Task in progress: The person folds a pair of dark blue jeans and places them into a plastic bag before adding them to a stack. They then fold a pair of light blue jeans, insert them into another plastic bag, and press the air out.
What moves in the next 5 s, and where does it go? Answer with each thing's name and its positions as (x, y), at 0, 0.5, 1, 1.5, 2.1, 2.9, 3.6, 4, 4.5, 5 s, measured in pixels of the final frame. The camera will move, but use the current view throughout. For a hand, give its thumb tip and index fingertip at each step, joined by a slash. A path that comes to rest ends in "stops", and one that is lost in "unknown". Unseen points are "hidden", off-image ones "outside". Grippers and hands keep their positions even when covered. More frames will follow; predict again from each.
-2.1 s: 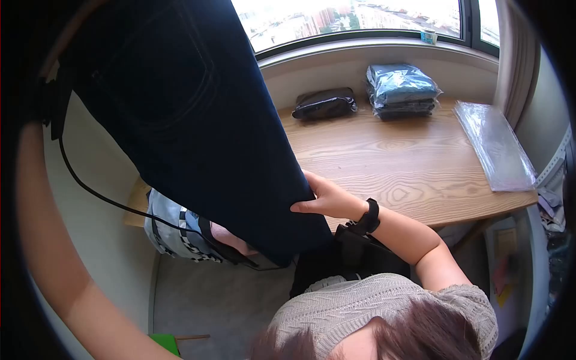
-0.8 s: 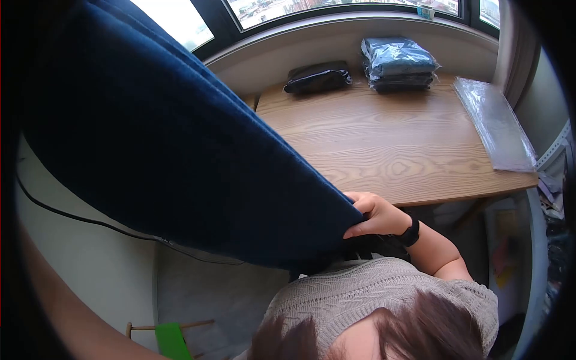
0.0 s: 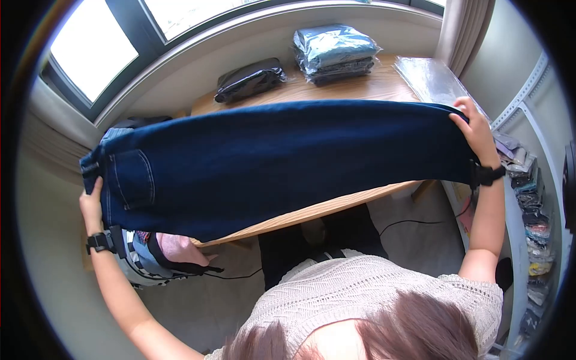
dark blue jeans: (265, 162) (289, 175) (291, 174) (305, 175) (317, 169) (317, 171) (312, 171) (304, 175) (291, 171) (289, 172)
left hand: (99, 177)/(98, 179) (146, 204)/(136, 203) (143, 202)/(135, 200) (142, 175)/(139, 173) (248, 151)/(248, 146) (245, 152)/(242, 151) (223, 153)/(221, 153) (218, 153)/(215, 144) (271, 227)/(267, 204) (233, 224)/(230, 204)
right hand: (453, 114)/(458, 106) (424, 124)/(426, 130) (420, 128)/(421, 130) (441, 126)/(443, 122) (429, 121)/(429, 116) (435, 126)/(439, 125) (450, 123)/(455, 128) (453, 123)/(456, 117) (290, 226)/(275, 207) (299, 203)/(289, 196)

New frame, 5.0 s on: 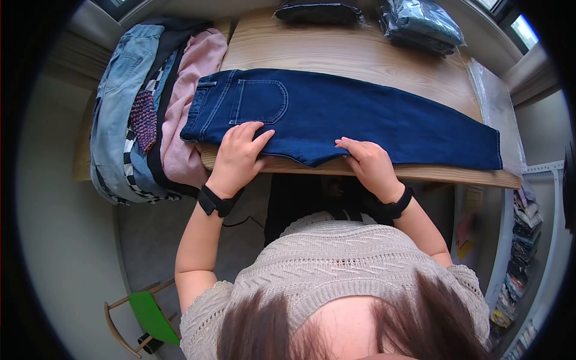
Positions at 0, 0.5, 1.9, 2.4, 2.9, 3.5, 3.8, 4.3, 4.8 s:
dark blue jeans: (335, 117) (333, 111) (359, 123) (364, 121) (356, 123) (350, 122) (352, 121) (346, 123) (346, 121)
left hand: (264, 156)/(271, 132) (222, 139)/(228, 128) (328, 151)/(331, 121) (327, 151)/(329, 120) unknown
right hand: (349, 156)/(342, 145) (378, 147)/(377, 142) (464, 153)/(472, 155) (499, 143)/(494, 151) (504, 146)/(497, 140) (439, 152)/(431, 120) (444, 139)/(443, 109) (446, 129)/(447, 109) (455, 148)/(466, 146)

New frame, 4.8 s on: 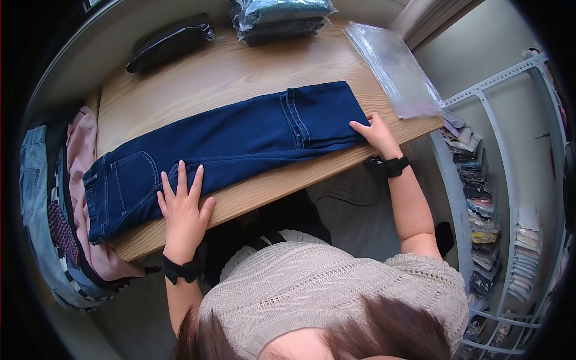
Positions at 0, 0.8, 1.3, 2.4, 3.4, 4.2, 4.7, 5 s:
dark blue jeans: (229, 147) (209, 153) (172, 167) (163, 171) (183, 162) (227, 146) stops
left hand: (209, 201)/(198, 170) (210, 200)/(199, 169) (212, 202)/(199, 182) (104, 246)/(96, 240) (204, 201)/(190, 175) unknown
right hand: (352, 126)/(364, 116) (300, 123)/(301, 117) (245, 168)/(215, 150) (207, 182)/(192, 161) (289, 100)/(272, 91) (313, 147)/(306, 122) (310, 133)/(307, 121) (309, 151)/(305, 118)

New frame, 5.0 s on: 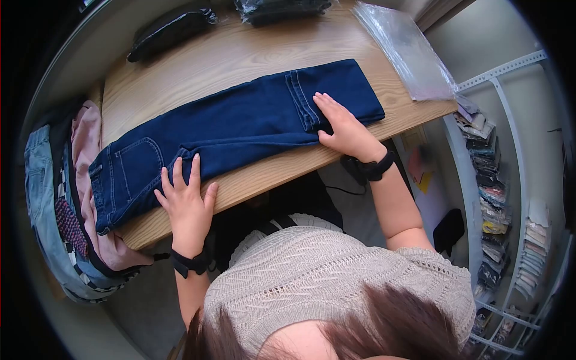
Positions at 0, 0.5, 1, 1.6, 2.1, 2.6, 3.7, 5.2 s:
dark blue jeans: (236, 127) (233, 129) (227, 130) (232, 127) (227, 128) (228, 130) (162, 160) (161, 159)
right hand: (320, 131)/(316, 97) (316, 121)/(312, 95) (290, 134)/(285, 112) (340, 95)/(331, 72) (347, 107)/(353, 82) (345, 104)/(337, 97) (219, 168)/(193, 151) (203, 177)/(194, 139)

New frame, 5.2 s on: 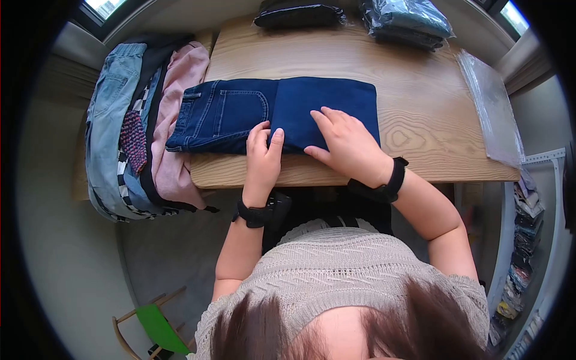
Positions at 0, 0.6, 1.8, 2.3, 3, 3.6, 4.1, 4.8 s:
dark blue jeans: (277, 116) (278, 116) (328, 115) (325, 115) (328, 114) (325, 117) (331, 125) (331, 125)
clear plastic bag: (492, 108) (492, 108) (492, 108) (492, 108) (492, 108) (492, 108) (502, 109) (510, 110)
left hand: (279, 131)/(276, 136) (168, 149)/(168, 144) (297, 159)/(324, 130) (287, 150)/(305, 124) (284, 143)/(308, 118) (284, 150)/(322, 131) (291, 171)/(325, 145) (307, 181)/(327, 143)
right hand: (312, 148)/(317, 113) (293, 142)/(287, 113) (290, 151)/(288, 130) (362, 160)/(363, 132) (373, 128)/(362, 112) (370, 160)/(369, 128) (480, 129)/(490, 125) (508, 108)/(507, 109)

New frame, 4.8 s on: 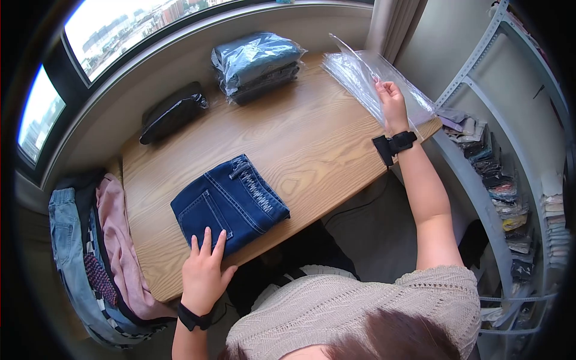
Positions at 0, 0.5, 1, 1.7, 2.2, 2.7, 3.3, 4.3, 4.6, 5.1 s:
dark blue jeans: (229, 205) (229, 205) (229, 205) (230, 210) (280, 190) (324, 169) (329, 169) (355, 178) (288, 214) (249, 258)
clear plastic bag: (383, 83) (181, 202) (196, 233) (185, 234) (190, 219) (194, 210) (196, 214) (189, 209) (191, 213) (179, 208)
left hand: (225, 267)/(221, 233) (170, 289)/(159, 243) (154, 277)/(146, 264) (156, 281)/(150, 270) (158, 265)/(151, 254) (160, 256)/(151, 243) (181, 273)/(173, 258) (222, 277)/(209, 254) (207, 263)/(197, 242) (188, 264)/(185, 236)
right hand: (379, 83)/(378, 84) (206, 277)/(208, 272) (257, 183)/(252, 176) (253, 207)/(264, 181) (312, 179)/(309, 155) (373, 183)/(364, 189) (360, 177)/(359, 178) (395, 179)/(376, 170) (326, 206)/(304, 198) (258, 230)/(248, 239)

